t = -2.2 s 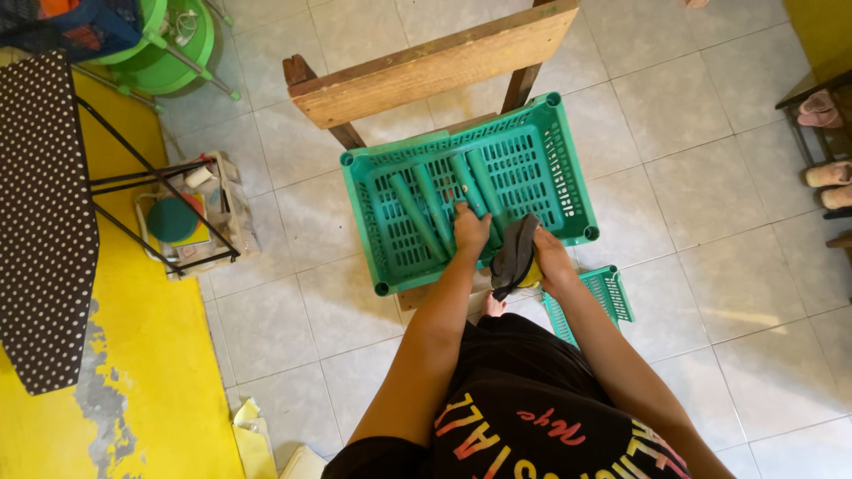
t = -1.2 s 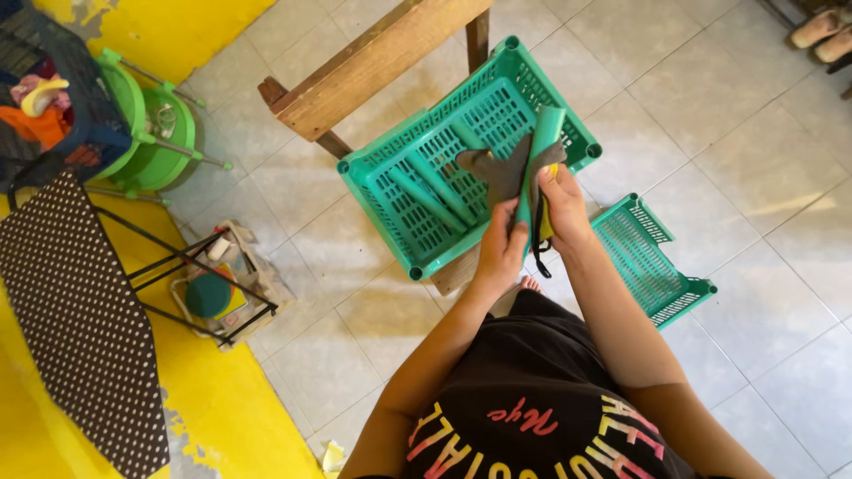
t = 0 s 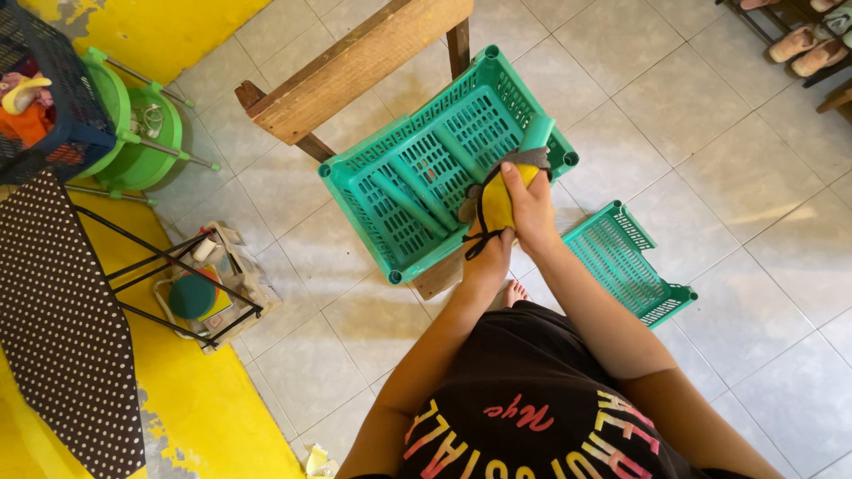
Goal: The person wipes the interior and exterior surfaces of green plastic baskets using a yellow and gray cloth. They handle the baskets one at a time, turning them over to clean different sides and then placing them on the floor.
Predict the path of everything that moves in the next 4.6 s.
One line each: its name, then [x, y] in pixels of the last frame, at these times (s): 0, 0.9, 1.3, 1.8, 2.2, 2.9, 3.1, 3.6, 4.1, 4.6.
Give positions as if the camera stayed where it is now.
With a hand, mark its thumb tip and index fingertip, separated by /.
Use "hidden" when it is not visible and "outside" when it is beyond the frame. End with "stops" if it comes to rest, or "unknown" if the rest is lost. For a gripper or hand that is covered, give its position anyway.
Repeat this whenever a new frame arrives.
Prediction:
yellow and gray cloth: [501, 202] [489, 227] [486, 217] [493, 248] [493, 223] [434, 189] [426, 183] [425, 180] [490, 158] [490, 166]
green plastic tube: [522, 166] [509, 261] [497, 226] [468, 188] [462, 174] [400, 163] [390, 162] [383, 169] [390, 205] [390, 205]
green plastic tube: [461, 154] [461, 154] [461, 154] [461, 154] [461, 154] [461, 154] [461, 154] [461, 154] [461, 154] [441, 137]
left hand: [512, 220]/[496, 205] [482, 155]/[486, 147] [473, 156]/[468, 153] [469, 169]/[453, 167] [471, 180]/[463, 174] [404, 166]/[399, 168] [392, 159]/[383, 163] [394, 164]/[363, 161] [454, 149]/[451, 156] [458, 157]/[446, 163]
right hand: [511, 165]/[511, 158] [507, 183]/[483, 185] [493, 185]/[477, 195] [487, 209]/[471, 215] [488, 203]/[490, 197] [429, 156]/[428, 161] [416, 157]/[419, 153] [415, 152]/[415, 154] [519, 133]/[492, 127] [516, 140]/[494, 136]

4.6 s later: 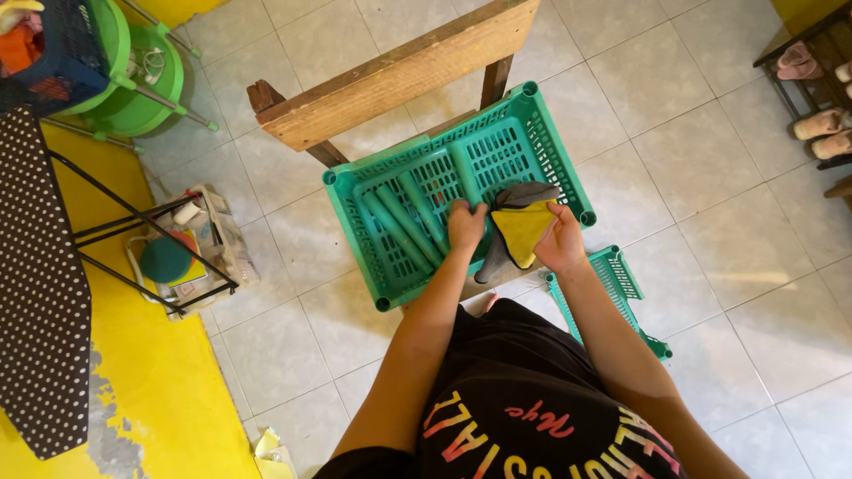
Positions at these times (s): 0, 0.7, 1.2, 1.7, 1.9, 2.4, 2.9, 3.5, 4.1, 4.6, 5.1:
yellow and gray cloth: [519, 226] [555, 238] [550, 229] [531, 244] [536, 247] [528, 260] [521, 256] [518, 248] [558, 287] [531, 251] [517, 289]
green plastic tube: [470, 186] [527, 236] [574, 240] [563, 250] [558, 247] [546, 293] [504, 253] [519, 281] [491, 272] [529, 269] [562, 328]
left hand: [482, 202]/[469, 205] [514, 251]/[518, 244] [545, 261]/[537, 246] [520, 254]/[533, 262] [515, 255]/[525, 248] [535, 227]/[530, 209] [496, 203]/[484, 192] [495, 197]/[492, 188] [472, 191]/[474, 190] [501, 210]/[511, 196] [520, 235]/[544, 230]
right hand: [551, 204]/[527, 195] [571, 234]/[559, 221] [557, 231]/[568, 212] [558, 209]/[550, 199] [537, 218]/[544, 202] [546, 220]/[527, 218] [545, 264]/[557, 236] [555, 246]/[549, 238] [571, 237]/[562, 244] [516, 267]/[535, 240] [549, 228]/[523, 229]

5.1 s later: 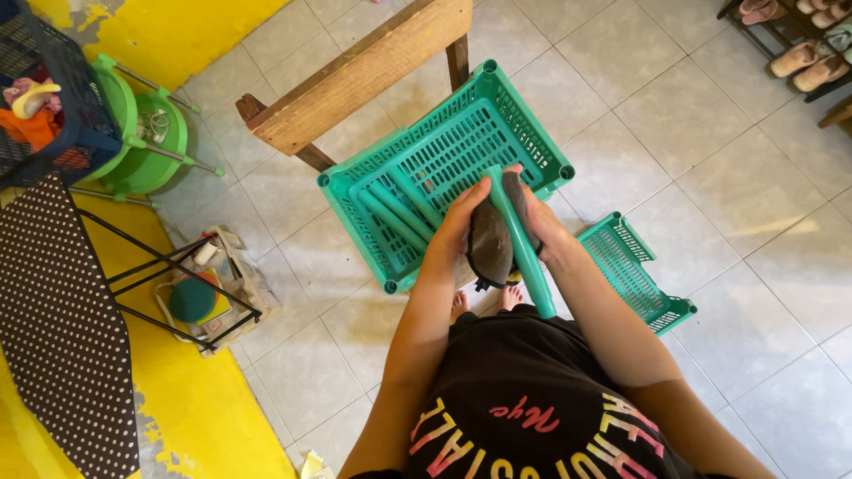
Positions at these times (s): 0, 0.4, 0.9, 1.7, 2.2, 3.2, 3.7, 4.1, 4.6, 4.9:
yellow and gray cloth: [493, 237] [498, 222] [508, 225] [502, 247] [485, 221] [503, 195] [529, 191] stops
green plastic tube: [520, 242] [516, 235] [508, 228] [478, 197] [445, 188] [445, 201] [452, 191] [460, 198] [553, 235] [629, 272]
left hand: [484, 181]/[508, 175] [491, 180]/[489, 172] [486, 179]/[486, 169] [465, 176]/[473, 189] [457, 194]/[462, 206] [446, 194]/[451, 199] [441, 206]/[445, 206] [463, 216]/[462, 212] [551, 252]/[543, 234] [619, 285]/[614, 267]
right hand: [516, 177]/[494, 185] [498, 203]/[499, 177] [490, 222]/[507, 198] [489, 219]/[489, 209] [470, 189]/[477, 194] [482, 186]/[484, 168] [462, 206]/[469, 194] [465, 233]/[472, 210] [543, 272]/[546, 251] [636, 279]/[625, 271]

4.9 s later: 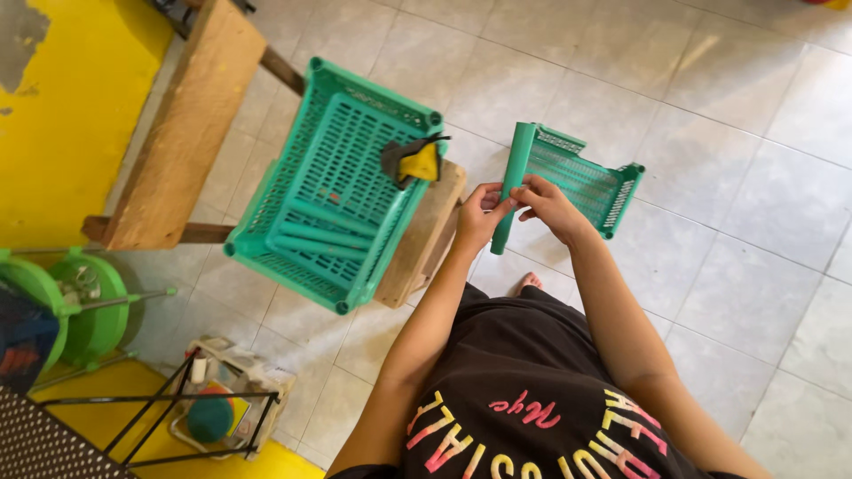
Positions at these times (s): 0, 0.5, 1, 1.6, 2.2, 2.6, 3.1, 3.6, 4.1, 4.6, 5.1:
green plastic tube: [513, 186] [595, 165] [555, 191] [546, 205] [550, 203] [550, 200] [553, 196] [558, 187] [547, 187] [545, 186] [549, 160]
green basket with notched side: [575, 182] [575, 182] [575, 182] [575, 182] [578, 206] [573, 220] [574, 244] [573, 256] stops
left hand: [513, 201]/[503, 188] [570, 186]/[568, 177] [540, 209]/[540, 203] [516, 211]/[517, 205] [513, 213]/[507, 193] [514, 215]/[501, 191] [510, 229]/[507, 213] [518, 223]/[520, 205] [534, 201]/[540, 182] [541, 197]/[541, 183] [528, 214]/[522, 204]
right hand: [515, 190]/[509, 186] [584, 171]/[580, 163] [545, 197]/[552, 195] [539, 213]/[547, 204] [541, 210]/[551, 207] [542, 209]/[549, 204] [545, 205]/[555, 195] [551, 194]/[558, 185] [539, 193]/[552, 182] [540, 190]/[549, 184] [542, 199]/[556, 182]

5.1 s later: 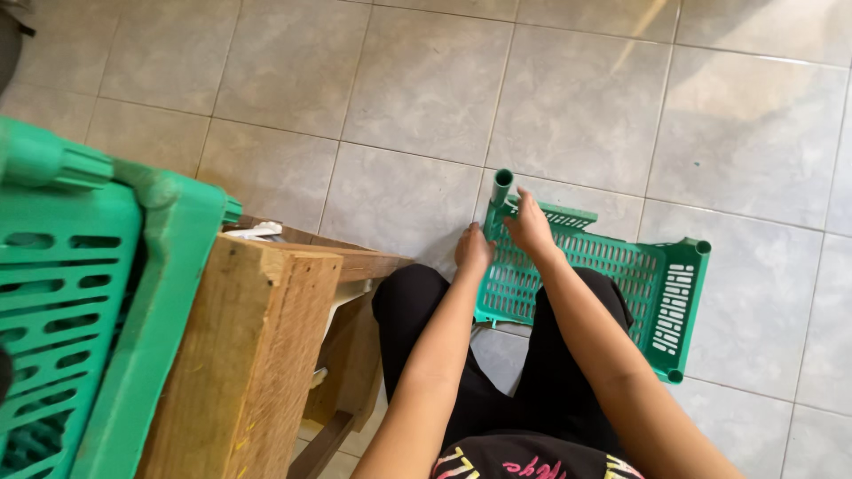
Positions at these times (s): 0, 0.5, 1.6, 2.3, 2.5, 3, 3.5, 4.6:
green plastic tube: hidden outside outside outside [298, 128] outside [706, 248] [655, 238]
green basket with notched side: [588, 283] [595, 244] [595, 244] [595, 244] [595, 244] [595, 244] [595, 244] [521, 283]
left hand: [492, 239]/[478, 226] [474, 216]/[467, 183] outside outside [310, 328]/[320, 222] [809, 325]/[801, 280] [675, 278]/[673, 257] [614, 253]/[629, 234]
right hand: [505, 215]/[518, 180] [481, 207]/[475, 196] outside outside [207, 310]/[321, 196] outside [671, 264]/[685, 254] [647, 245]/[664, 234]

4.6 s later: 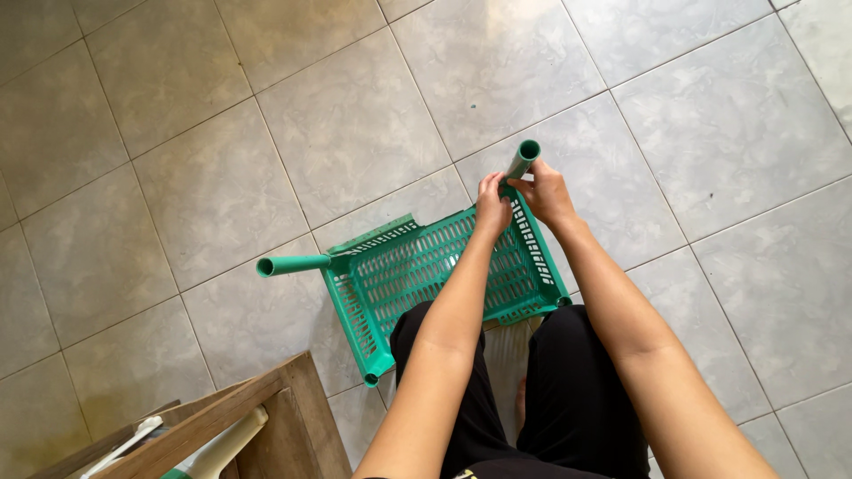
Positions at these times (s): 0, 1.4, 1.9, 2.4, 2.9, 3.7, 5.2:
green plastic tube: [519, 166] [484, 123] stops
green basket with notched side: [442, 283] [397, 216] stops
left hand: [502, 200]/[502, 174] [474, 267]/[459, 218] outside unknown
right hand: [513, 181]/[520, 161] [478, 261]/[489, 244] outside unknown

